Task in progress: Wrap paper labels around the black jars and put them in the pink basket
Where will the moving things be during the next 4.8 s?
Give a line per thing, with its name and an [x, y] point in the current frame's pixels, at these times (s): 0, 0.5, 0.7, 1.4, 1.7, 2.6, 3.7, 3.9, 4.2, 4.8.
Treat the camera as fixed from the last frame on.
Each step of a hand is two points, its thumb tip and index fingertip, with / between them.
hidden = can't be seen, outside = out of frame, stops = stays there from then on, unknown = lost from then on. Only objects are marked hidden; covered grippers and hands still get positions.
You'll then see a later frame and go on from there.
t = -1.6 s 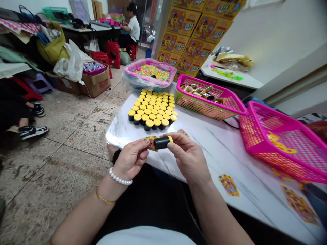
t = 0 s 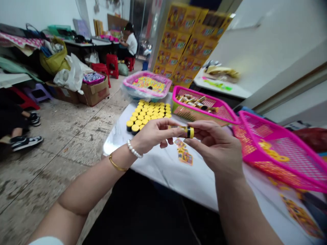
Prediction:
black jar with yellow lid: [185, 132] [184, 129] [186, 129] [180, 129] [185, 128] [177, 133] hidden hidden hidden hidden
left hand: [185, 131]/[180, 132] [187, 128]/[182, 125] [186, 122]/[178, 129] [188, 131]/[180, 131] [188, 124]/[180, 127] [183, 118]/[175, 134] [175, 146]/[170, 148] [174, 149]/[168, 150] [165, 148]/[159, 148] [163, 147]/[157, 150]
right hand: [182, 140]/[188, 126] [181, 135]/[185, 127] [184, 135]/[187, 124] [179, 135]/[179, 132] [187, 133]/[186, 123] [178, 136]/[179, 131] [183, 143]/[184, 144] [182, 141]/[182, 143] stops

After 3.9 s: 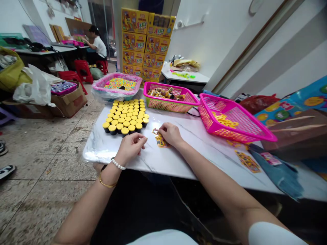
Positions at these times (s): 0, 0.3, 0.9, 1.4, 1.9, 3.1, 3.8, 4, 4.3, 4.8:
yellow printed label sleeve: [156, 132] [156, 133] [158, 130] [134, 146] [136, 153] [125, 158] [123, 160] [122, 161] [118, 161] [113, 161]
left hand: [149, 138]/[146, 140] [140, 138]/[137, 141] [138, 138]/[136, 143] [131, 147]/[130, 152] [124, 154]/[125, 157] [114, 155]/[110, 153] [111, 159]/[111, 161] [112, 159]/[111, 162] [114, 162]/[115, 163] [106, 160]/[109, 165]
right hand: [159, 130]/[160, 132] [160, 129]/[159, 131] [158, 129]/[159, 132] [138, 147]/[138, 144] [134, 150]/[133, 160] [128, 153]/[131, 160] [127, 156]/[128, 163] [126, 158]/[128, 164] [120, 162]/[121, 168] [126, 137]/[125, 133]

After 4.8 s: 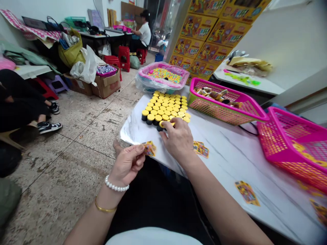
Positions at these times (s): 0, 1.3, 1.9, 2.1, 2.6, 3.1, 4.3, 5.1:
yellow printed label sleeve: [149, 148] [150, 141] [149, 139] [156, 138] [162, 139] [170, 162] [172, 149] hidden
black jar: [160, 128] [161, 143] [160, 142] [167, 141] [175, 148] stops
yellow jar lid: [163, 124] [169, 143] [168, 144] [176, 142] [180, 147] [179, 146] [181, 146] [177, 147]
left hand: [147, 145]/[146, 151] [151, 137]/[150, 140] [157, 137]/[154, 141] [162, 135]/[159, 140] [171, 148]/[166, 140] [174, 152]/[165, 162] [179, 152]/[178, 147] [176, 152]/[173, 152]
right hand: [163, 129]/[162, 125] [163, 143]/[169, 140] [160, 146]/[164, 136] [172, 145]/[171, 135] [174, 150]/[174, 140] [181, 145]/[179, 138] [182, 150]/[178, 138] [180, 152]/[175, 139]

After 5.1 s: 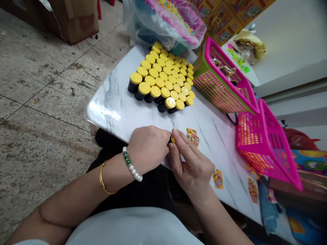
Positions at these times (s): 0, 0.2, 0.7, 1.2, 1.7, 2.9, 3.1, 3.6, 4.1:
yellow printed label sleeve: hidden hidden hidden hidden hidden hidden [162, 142] [147, 215] [140, 202]
yellow jar lid: [173, 140] [175, 142] [177, 140] [176, 140] [176, 143] [182, 141] [201, 147] [163, 195] [158, 193]
left hand: [167, 143]/[162, 141] [167, 144]/[164, 142] [171, 147]/[166, 139] [170, 145]/[163, 140] [173, 144]/[164, 140] [171, 145]/[164, 135] [175, 148]/[168, 133] [166, 195]/[153, 191] [161, 191]/[148, 187]
right hand: [173, 145]/[173, 129] [173, 148]/[176, 132] [184, 136]/[176, 135] [161, 114]/[173, 131] [176, 111]/[174, 130] [177, 143]/[180, 133] [192, 150]/[200, 138] [161, 200]/[158, 187] [165, 210]/[157, 182]

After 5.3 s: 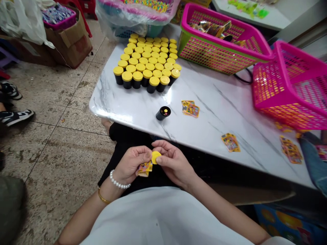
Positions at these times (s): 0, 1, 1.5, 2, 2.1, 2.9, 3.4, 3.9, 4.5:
yellow printed label sleeve: [145, 169] [144, 166] [141, 168] [141, 163] [142, 163] [153, 157] [155, 118] hidden hidden
yellow jar lid: [156, 157] [147, 153] [147, 156] [147, 150] [147, 151] [163, 139] [172, 109] [166, 111] [163, 111]
left hand: [155, 154]/[151, 159] [152, 157]/[147, 156] [149, 156]/[144, 155] [146, 153]/[148, 153] [145, 152]/[148, 152] [163, 145]/[163, 144] [166, 120]/[161, 107] [167, 120]/[163, 118] [167, 118]/[163, 117]
right hand: [156, 160]/[154, 146] [149, 156]/[145, 151] [149, 154]/[151, 158] [150, 151]/[150, 154] [149, 151]/[150, 154] [163, 141]/[156, 139] [174, 109]/[177, 117] [162, 109]/[171, 117] [161, 105]/[170, 117]

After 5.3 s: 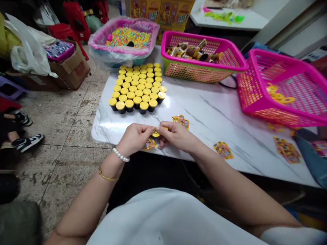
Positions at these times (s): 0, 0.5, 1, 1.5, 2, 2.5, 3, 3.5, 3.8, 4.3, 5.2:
yellow printed label sleeve: [150, 144] [147, 141] [140, 151] [132, 163] [128, 168] [130, 161] [135, 159] [135, 157] [136, 154] [137, 155] [152, 129]
black jar: [155, 137] [152, 138] [153, 140] [152, 142] [152, 142] [154, 146] [144, 156] [144, 158] [150, 155] [145, 154] [155, 130]
yellow jar lid: [156, 133] [155, 136] [155, 138] [154, 139] [154, 139] [161, 143] [151, 153] [152, 158] [158, 151] [152, 154] [160, 131]
left hand: [156, 131]/[156, 142] [159, 142]/[157, 134] [159, 143]/[158, 139] [130, 159]/[125, 154] [133, 171]/[131, 169] [125, 164]/[128, 165] [131, 159]/[133, 162] [130, 155]/[132, 158] [130, 153]/[133, 155] [134, 154]/[137, 158] [152, 125]/[153, 125]
right hand: [150, 133]/[162, 139] [164, 133]/[165, 135] [152, 134]/[159, 135] [142, 171]/[144, 169] [131, 166]/[135, 169] [154, 146]/[152, 138] [144, 157]/[144, 147] [144, 162]/[145, 152] [149, 156]/[149, 149] [143, 158]/[146, 150] [162, 136]/[158, 130]

